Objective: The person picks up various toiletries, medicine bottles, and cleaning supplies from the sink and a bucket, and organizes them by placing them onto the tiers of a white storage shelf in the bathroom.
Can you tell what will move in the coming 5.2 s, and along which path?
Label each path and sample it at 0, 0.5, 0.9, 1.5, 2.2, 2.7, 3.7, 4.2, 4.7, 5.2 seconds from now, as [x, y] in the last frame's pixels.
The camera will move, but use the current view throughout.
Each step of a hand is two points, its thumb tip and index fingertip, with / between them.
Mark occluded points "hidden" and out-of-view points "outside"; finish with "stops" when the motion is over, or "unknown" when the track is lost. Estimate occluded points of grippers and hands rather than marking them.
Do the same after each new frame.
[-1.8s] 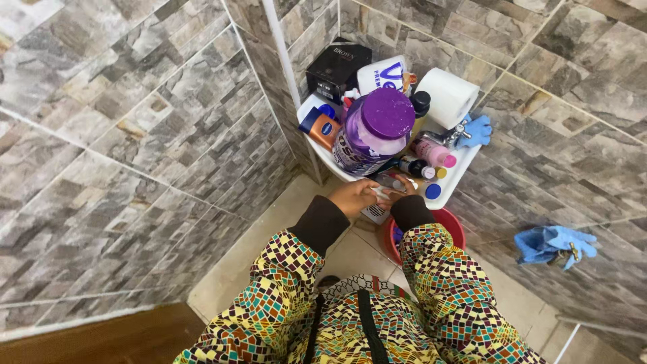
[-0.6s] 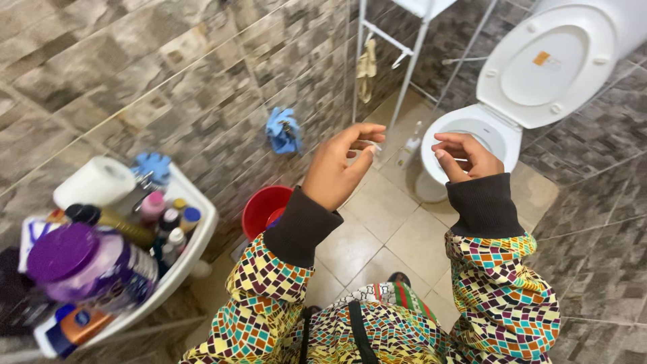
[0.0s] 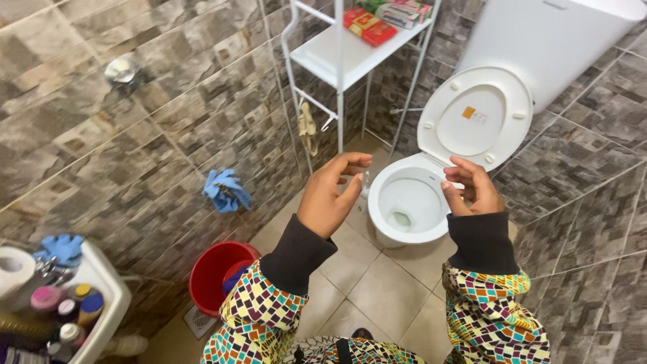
red X3 value pack soap box: [369, 26] [369, 26] [369, 26] [369, 26] [376, 26] [440, 33] outside [395, 53] [357, 109] [234, 202]
left hand: [359, 177]/[366, 156] [395, 103]/[400, 88] [402, 65]/[404, 53] [391, 59]/[391, 49] [375, 76]/[375, 70] [436, 60]/[417, 47] [404, 1]/[400, 3] [359, 40]/[357, 38] [316, 86]/[313, 84] [247, 226]/[194, 214]
right hand: [444, 187]/[452, 164] [453, 122]/[459, 101] [434, 75]/[434, 61] [391, 77]/[400, 60] [367, 58]/[382, 27] [409, 87]/[447, 62] [428, 58]/[423, 45] [377, 95]/[362, 81] [337, 144]/[317, 129] [249, 205]/[231, 191]

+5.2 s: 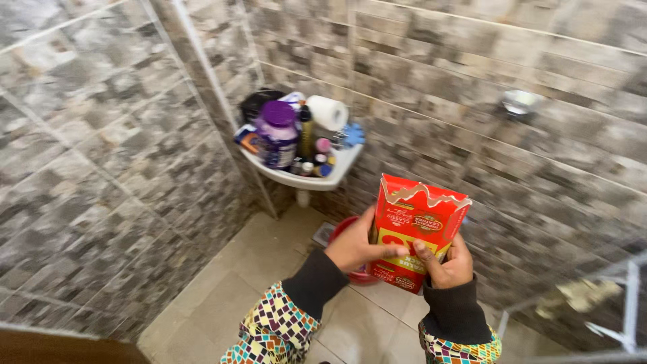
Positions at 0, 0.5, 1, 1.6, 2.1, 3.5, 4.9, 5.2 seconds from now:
red X3 value pack soap box: [416, 234] [274, 176] [240, 130] [180, 95] [242, 60] [195, 30] [240, 96] [243, 106]
left hand: [401, 251]/[395, 206] [268, 218]/[253, 187] [252, 155]/[193, 123] [169, 94]/[170, 88] [194, 74]/[220, 76] [183, 16]/outside [254, 125]/[237, 93] [258, 134]/[241, 111]
right hand: [421, 245]/[428, 225] [301, 194]/[289, 168] [266, 125]/[264, 115] [219, 113]/[224, 74] [269, 53]/[276, 44] [235, 59]/[234, 57] [237, 96]/[244, 85] [236, 103]/[247, 83]

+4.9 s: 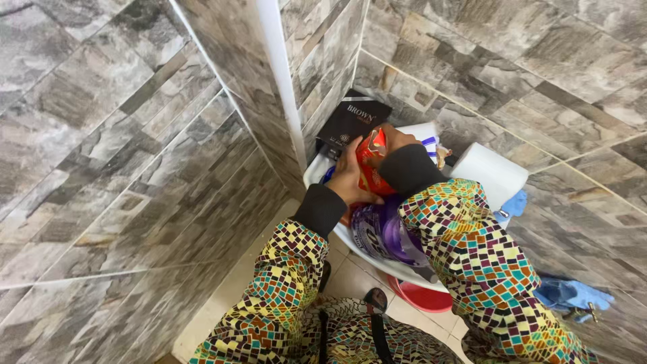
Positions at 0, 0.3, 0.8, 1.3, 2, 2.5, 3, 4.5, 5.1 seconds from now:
red X3 value pack soap box: [374, 162] [368, 168] [410, 174] [420, 172] stops
left hand: [381, 202]/[356, 136] [373, 200]/[345, 149] [416, 169]/[393, 123] [628, 325]/outside outside unknown
right hand: [369, 161]/[380, 136] [367, 177]/[383, 129] [463, 176]/[499, 145] outside unknown

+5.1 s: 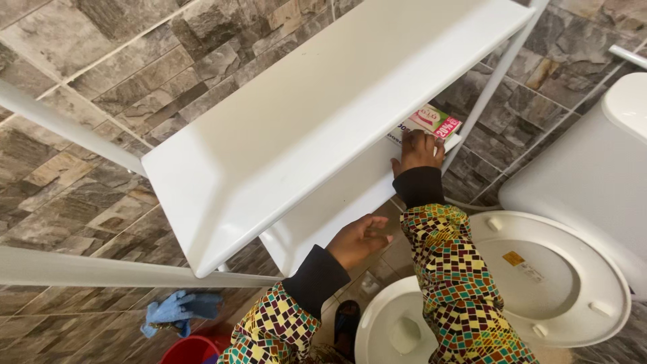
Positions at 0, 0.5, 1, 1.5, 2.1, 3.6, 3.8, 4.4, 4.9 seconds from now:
white and green Pepsodent toothpaste box: [402, 133] [392, 142] [375, 195] [373, 220] [467, 329] outside outside outside outside
left hand: [391, 241]/[385, 221] [379, 239]/[384, 223] [373, 206]/[375, 207] [381, 223]/[383, 215] outside/[376, 298] unknown
right hand: [394, 164]/[407, 132] [397, 162]/[410, 132] [383, 228]/[386, 210] [415, 256]/[415, 230] [486, 360]/[529, 324] outside outside outside outside

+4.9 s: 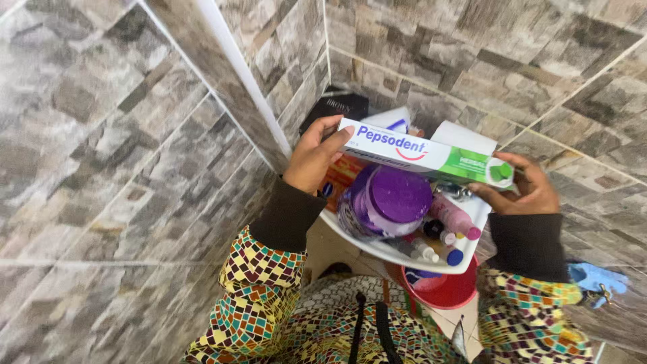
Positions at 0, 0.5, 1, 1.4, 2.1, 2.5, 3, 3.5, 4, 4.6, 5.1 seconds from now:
white and green Pepsodent toothpaste box: [425, 156] [399, 131] [374, 125] [372, 87] stops
left hand: [346, 131]/[343, 120] [351, 113]/[344, 99] [352, 92]/[346, 78] [420, 134]/[448, 125] outside outside outside unknown
right hand: [474, 188]/[493, 160] [436, 156]/[452, 134] [422, 150]/[426, 135] [468, 234]/[491, 227] outside outside outside unknown

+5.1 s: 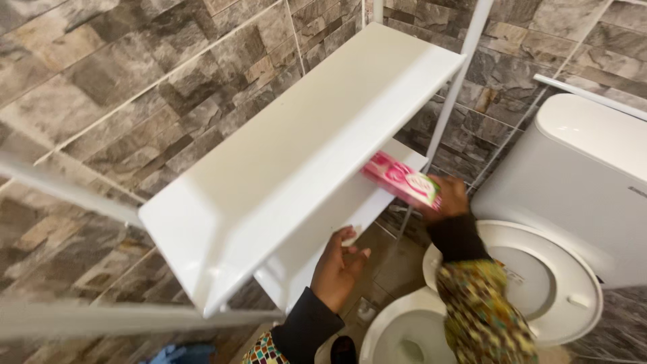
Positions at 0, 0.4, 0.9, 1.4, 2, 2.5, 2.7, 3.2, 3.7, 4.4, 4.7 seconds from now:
pink cream box: [402, 181] [422, 319] outside outside hidden hidden hidden outside outside outside outside
left hand: [368, 252]/[353, 229] [339, 291]/[338, 258] outside unknown
right hand: [409, 203]/[431, 175] [462, 343]/[470, 287] outside outside outside unknown

